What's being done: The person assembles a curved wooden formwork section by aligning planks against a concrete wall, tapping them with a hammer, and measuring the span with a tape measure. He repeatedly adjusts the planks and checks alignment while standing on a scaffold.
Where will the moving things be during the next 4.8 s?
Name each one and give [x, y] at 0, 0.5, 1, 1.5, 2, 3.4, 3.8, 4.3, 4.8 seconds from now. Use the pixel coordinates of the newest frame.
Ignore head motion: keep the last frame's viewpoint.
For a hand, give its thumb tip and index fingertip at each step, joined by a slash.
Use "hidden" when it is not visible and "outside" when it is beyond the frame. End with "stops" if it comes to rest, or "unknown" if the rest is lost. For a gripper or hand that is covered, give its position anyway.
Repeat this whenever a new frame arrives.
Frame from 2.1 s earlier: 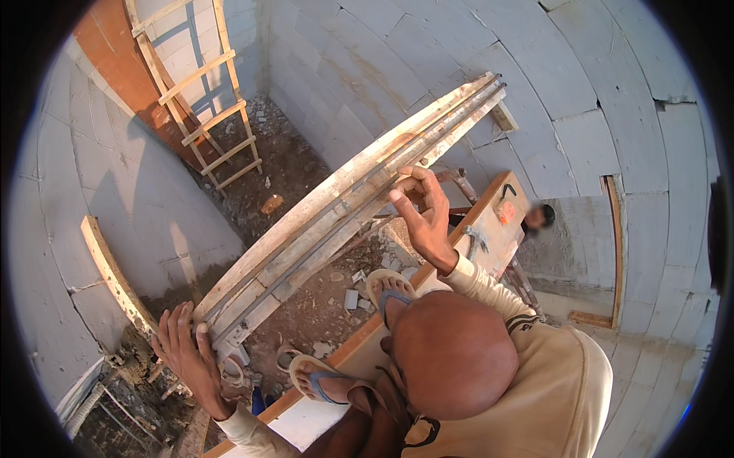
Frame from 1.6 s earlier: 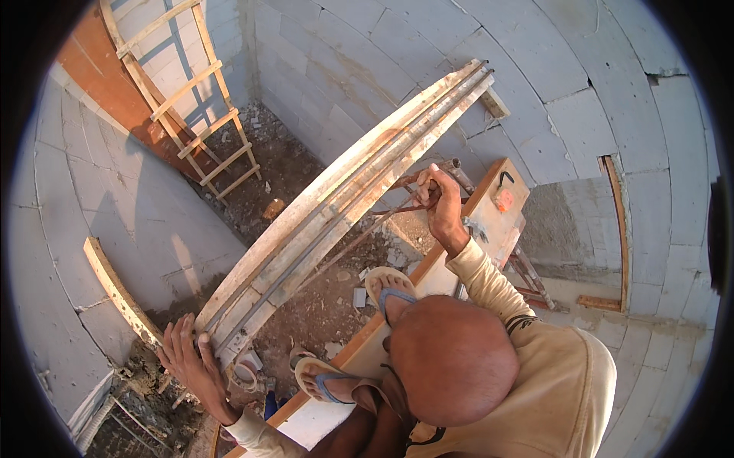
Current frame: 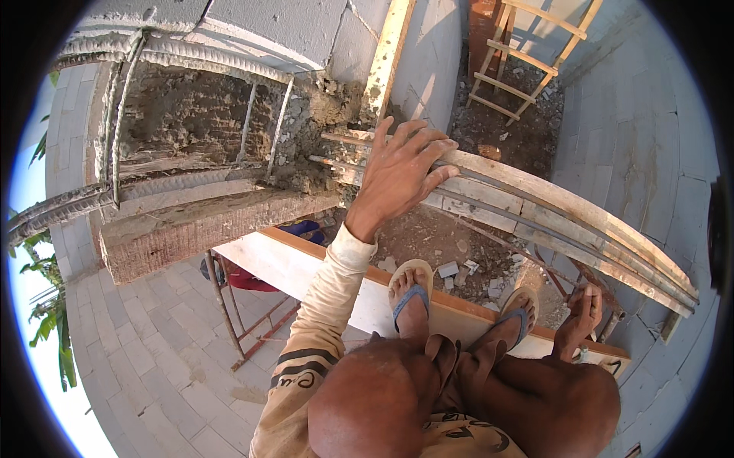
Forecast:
left hand: [453, 172]/[450, 145] [455, 173]/[451, 147] [454, 172]/[452, 147] [443, 164]/[442, 138] [437, 158]/[434, 134] [433, 195]/[427, 170] [453, 178]/[441, 159] [429, 166]/[420, 156] [447, 174]/[436, 159]
right hand: [589, 287]/[579, 288] [559, 287]/[551, 287] [558, 287]/[552, 287] [539, 284]/[533, 285] [537, 280]/[532, 279] [547, 323]/[543, 324] [555, 315]/[552, 316] [537, 311]/[533, 312] [548, 313]/[543, 313]

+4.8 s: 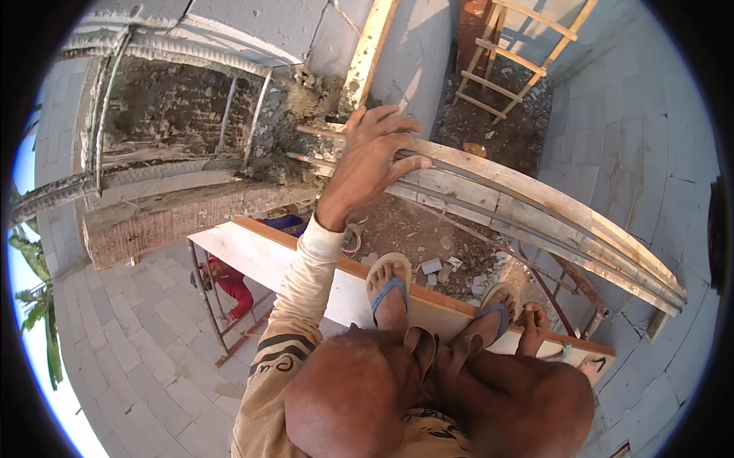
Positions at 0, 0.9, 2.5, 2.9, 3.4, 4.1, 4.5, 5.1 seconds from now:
long steel rebar rod: [506, 191] [506, 191] [506, 191] [506, 191] [528, 206] [524, 201] [513, 198] [509, 191]
left hand: [423, 167]/[413, 152] [407, 157]/[396, 148] [428, 169]/[418, 154] [426, 166]/[417, 150] [407, 151]/[383, 146] [389, 170]/[367, 163] [383, 155]/[362, 148] [440, 191]/[419, 170]
right hand: [529, 308]/[524, 309] [516, 303]/[512, 305] [527, 307]/[524, 308] [543, 302]/[539, 303] [620, 244]/[627, 238] [593, 256]/[597, 253] [590, 249]/[595, 240] [621, 255]/[628, 250]

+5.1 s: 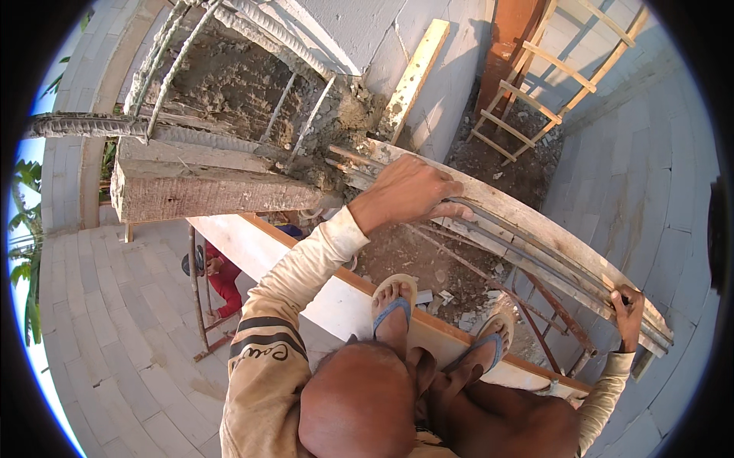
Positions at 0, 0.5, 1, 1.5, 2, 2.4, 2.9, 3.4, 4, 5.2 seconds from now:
long steel rebar rod: [514, 230] [516, 230] [561, 260] [570, 283] [573, 276] [571, 254] [573, 258] [552, 239] [535, 216] [598, 148]
left hand: [463, 219]/[445, 197] [472, 212]/[448, 198] [449, 195]/[433, 184] [417, 229]/[411, 212] [426, 198]/[411, 187] [439, 171]/[427, 160] [444, 177]/[434, 161] [459, 191]/[454, 167] [474, 188]/[468, 165] [548, 109]/[554, 80]
right hand: [614, 296]/[622, 292] [622, 306]/[628, 317] [603, 297]/[613, 304] [599, 307]/[611, 308] [599, 301]/[611, 306] [601, 286]/[609, 283] [609, 291]/[614, 296] [622, 283]/[624, 290] [633, 273]/[636, 294] [667, 258]/[660, 278]

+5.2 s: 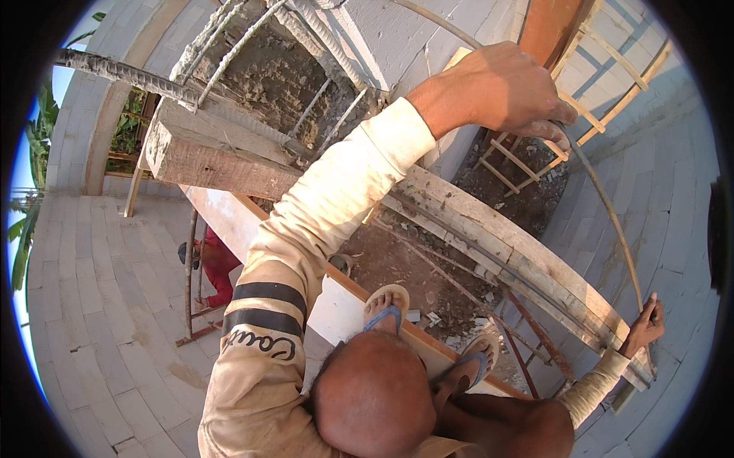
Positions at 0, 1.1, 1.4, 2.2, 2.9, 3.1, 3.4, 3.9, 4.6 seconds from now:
long steel rebar rod: [596, 183] [579, 195] [597, 170] [550, 207] [534, 216] [521, 219] [521, 233] [531, 260] [531, 260]
left hand: [553, 143]/[562, 117] [531, 156]/[529, 132] [554, 130]/[545, 110] [502, 204]/[496, 171] [489, 204]/[481, 180] [484, 216]/[474, 194] [479, 212]/[473, 193] [448, 199]/[445, 187] [452, 207]/[457, 185]
right hand: [655, 293]/[646, 312] [647, 278]/[643, 299] [656, 275]/[651, 296] [637, 290]/[632, 307] [622, 291]/[621, 305] [618, 292]/[618, 297] [606, 288]/[611, 287] [571, 298]/[576, 290] [591, 309]/[597, 303]

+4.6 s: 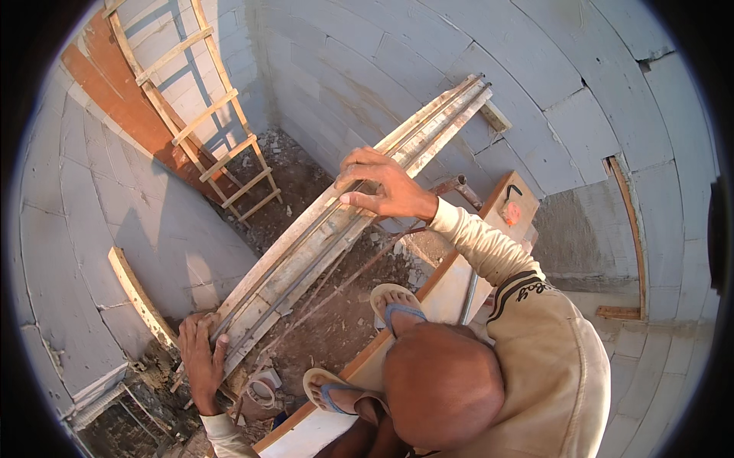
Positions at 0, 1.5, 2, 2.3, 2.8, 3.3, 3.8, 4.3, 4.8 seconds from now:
long steel rebar rod: [314, 226] [343, 183] stops
steel claw hammer: [473, 282] [473, 282] [505, 198] [515, 143] [525, 70] [507, 78] [502, 81] [510, 81] [520, 89]
left hand: [222, 336]/[209, 319] [339, 221]/[312, 195] [344, 212]/[317, 185] [369, 176]/[341, 146] [351, 184]/[340, 158] [349, 182]/[338, 169] [347, 182]/[333, 175] [344, 184]/[330, 174] [365, 180]/[345, 149]
right hand: [345, 200]/[344, 186] [488, 246]/[496, 249] [507, 219]/[503, 221] [502, 169]/[500, 171] [516, 91]/[517, 89] [503, 97]/[504, 91] [498, 99]/[499, 96] [505, 100]/[506, 94] [517, 108]/[519, 101]

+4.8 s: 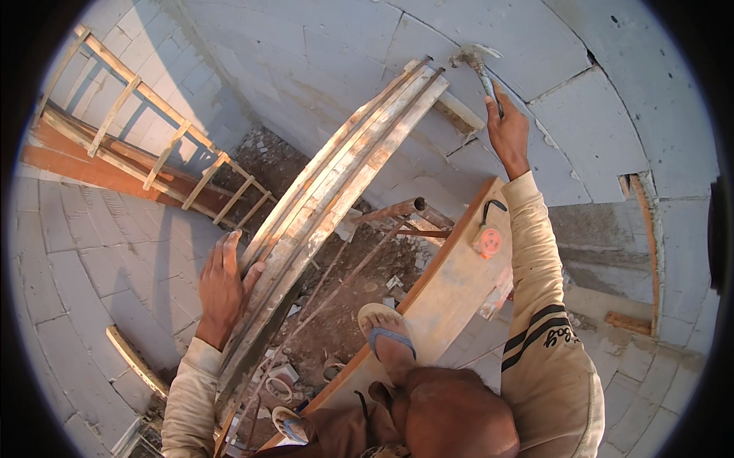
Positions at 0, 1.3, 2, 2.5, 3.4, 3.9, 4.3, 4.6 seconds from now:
steel claw hammer: [483, 77] [456, 279] [457, 287] stops
orange tape measure: [489, 240] [489, 240] [489, 234] [488, 239] [436, 287] [422, 275] [439, 272] [439, 290]
left hand: [264, 265]/[238, 232] [273, 250]/[248, 202] [287, 280]/[265, 247] [278, 293]/[268, 280] [381, 338]/[382, 294] [414, 271]/[411, 243] [435, 276]/[429, 248] [433, 270]/[423, 251]
right hand: [488, 99]/[493, 86] [453, 296]/[461, 294] [487, 233]/[494, 210] [480, 250]/[489, 218] [462, 252]/[424, 270] [407, 304]/[413, 230] [432, 296]/[431, 240] [432, 307]/[426, 251]

